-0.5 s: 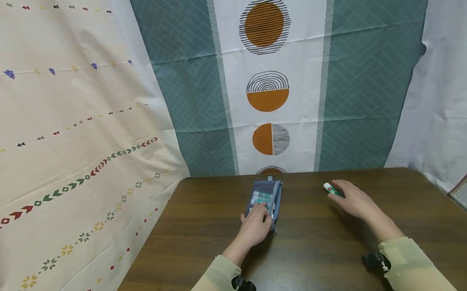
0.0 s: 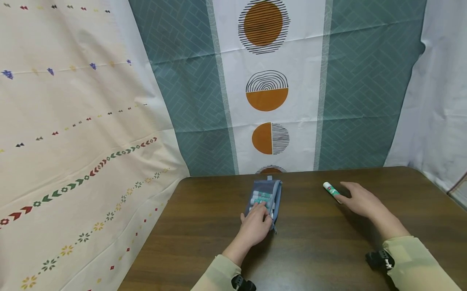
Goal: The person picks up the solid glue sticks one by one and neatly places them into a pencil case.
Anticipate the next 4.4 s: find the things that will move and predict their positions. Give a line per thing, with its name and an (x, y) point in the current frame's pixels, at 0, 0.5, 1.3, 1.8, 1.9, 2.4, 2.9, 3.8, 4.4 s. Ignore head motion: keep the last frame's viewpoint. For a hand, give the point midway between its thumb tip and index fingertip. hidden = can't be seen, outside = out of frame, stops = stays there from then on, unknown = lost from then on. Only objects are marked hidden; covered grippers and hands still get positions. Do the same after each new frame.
right hand: (338, 190) (341, 196) (342, 201) (342, 202) (342, 202) (344, 201) (345, 197) (343, 191) (337, 189)

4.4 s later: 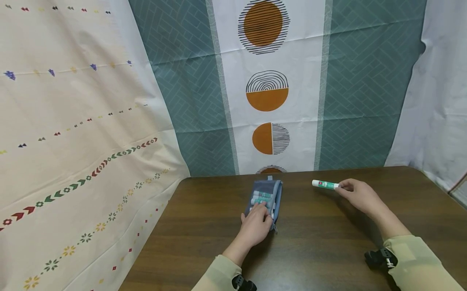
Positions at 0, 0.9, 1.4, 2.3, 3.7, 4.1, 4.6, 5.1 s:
white and green glue stick: (325, 185) (316, 186) (306, 189) (285, 190) (269, 190) (267, 190) stops
right hand: (338, 188) (327, 189) (316, 193) (294, 191) (277, 192) stops

